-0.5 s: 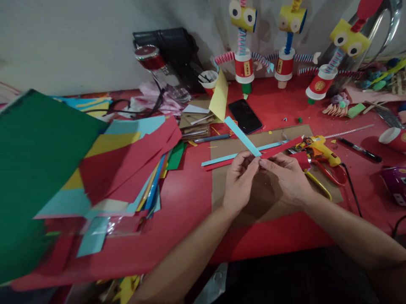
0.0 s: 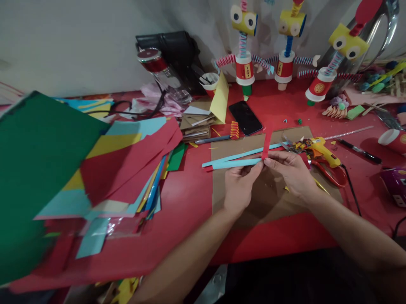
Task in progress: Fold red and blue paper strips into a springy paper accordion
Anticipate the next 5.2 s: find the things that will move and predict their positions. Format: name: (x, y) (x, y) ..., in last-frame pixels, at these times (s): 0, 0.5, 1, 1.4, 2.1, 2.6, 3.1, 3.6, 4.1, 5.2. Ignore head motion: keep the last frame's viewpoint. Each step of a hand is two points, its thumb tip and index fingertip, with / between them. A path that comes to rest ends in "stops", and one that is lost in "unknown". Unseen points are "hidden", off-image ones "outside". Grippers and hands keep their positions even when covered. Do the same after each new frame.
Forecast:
left hand: (263, 160)/(263, 157) (265, 161)/(264, 159) (264, 165)/(260, 164) (267, 164)/(259, 164) (261, 158)/(258, 157) (259, 156)/(259, 158) (257, 154)/(255, 157) (258, 156)/(255, 158) (263, 160)/(257, 159) (266, 166)/(257, 151)
right hand: (263, 160)/(259, 158) (262, 159)/(263, 162) (261, 163)/(264, 164) (258, 166)/(264, 167) (260, 164)/(255, 165) (262, 158)/(252, 168) (262, 161)/(258, 167) (263, 160)/(259, 161) (262, 160)/(261, 159) (263, 164)/(257, 159)

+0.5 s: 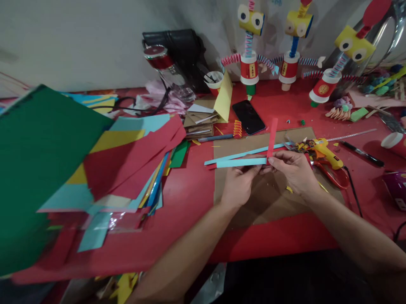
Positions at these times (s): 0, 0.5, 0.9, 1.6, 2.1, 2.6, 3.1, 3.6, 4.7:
joined red and light blue paper strips (accordion): (268, 159) (267, 162) (266, 163) (264, 158) (263, 159) (260, 158) (261, 158) (264, 160) (268, 162)
left hand: (269, 161)/(267, 159) (267, 165)/(263, 164) (270, 164)/(262, 163) (265, 158)/(261, 156) (262, 156)/(262, 158) (261, 154)/(258, 157) (261, 156)/(258, 157) (266, 160)/(260, 159) (269, 166)/(261, 150)
right hand: (265, 159)/(266, 161) (264, 163)/(267, 163) (261, 166)/(266, 166) (264, 163)/(258, 165) (265, 158)/(255, 167) (265, 161)/(261, 166) (266, 159)/(262, 161) (266, 159)/(264, 159) (266, 163)/(260, 158)

